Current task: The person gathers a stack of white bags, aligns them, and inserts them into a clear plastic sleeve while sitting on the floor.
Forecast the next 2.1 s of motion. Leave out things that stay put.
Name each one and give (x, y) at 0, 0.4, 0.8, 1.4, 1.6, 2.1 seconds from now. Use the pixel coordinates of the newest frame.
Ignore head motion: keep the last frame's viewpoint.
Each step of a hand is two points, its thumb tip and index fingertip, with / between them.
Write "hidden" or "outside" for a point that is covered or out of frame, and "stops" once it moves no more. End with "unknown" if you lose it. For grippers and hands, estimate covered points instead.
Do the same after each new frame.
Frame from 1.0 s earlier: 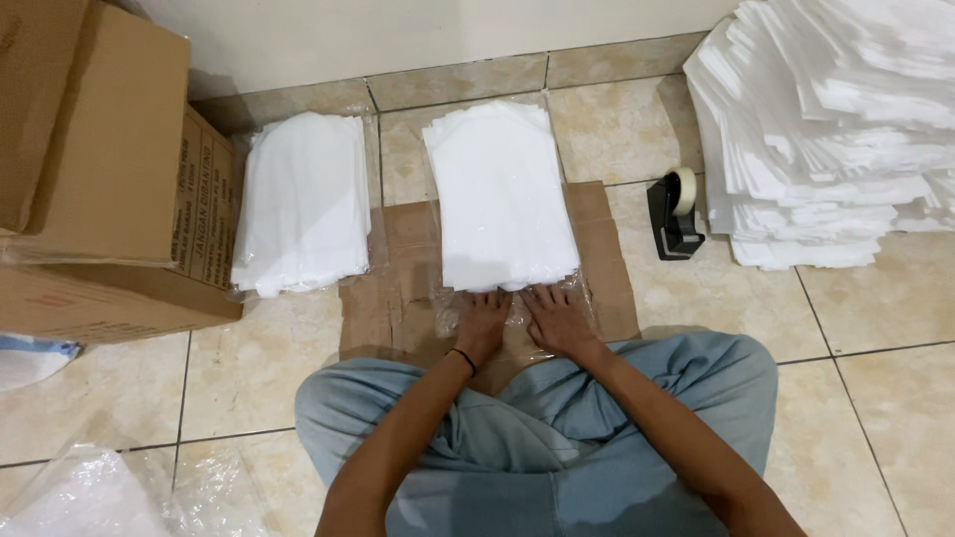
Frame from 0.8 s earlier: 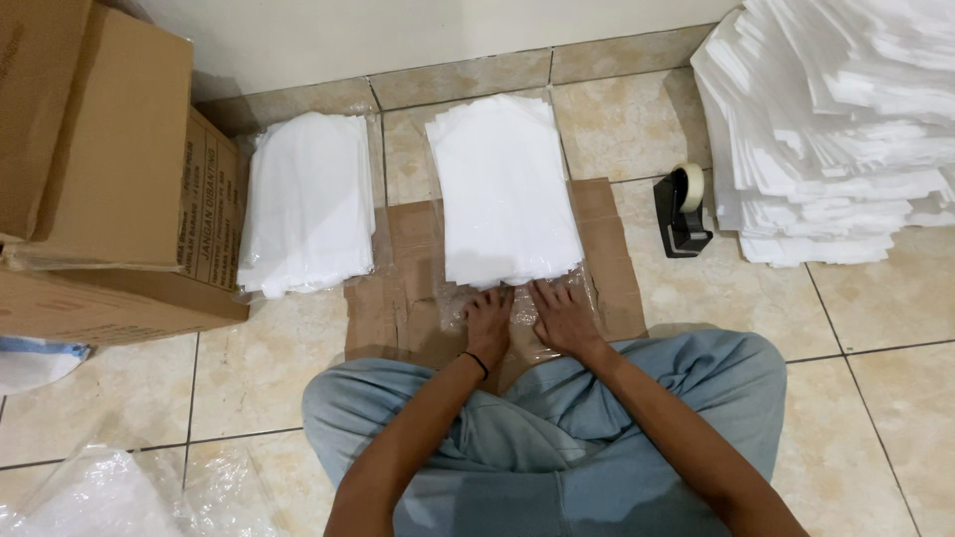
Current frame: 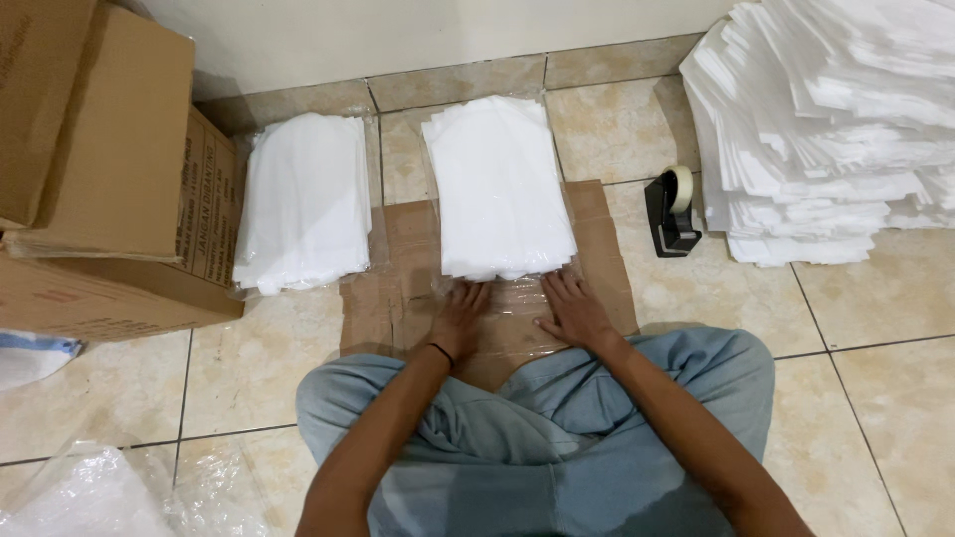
left hand: (475, 333)/(483, 287) (447, 317)/(467, 294) (449, 306)/(460, 293) (442, 266)/(441, 272) (440, 258)/(440, 262) (438, 246)/(441, 256)
right hand: (539, 323)/(543, 283) (586, 302)/(557, 278) (576, 291)/(562, 276) (569, 248)/(567, 247) (564, 238)/(565, 239) (559, 228)/(558, 237)

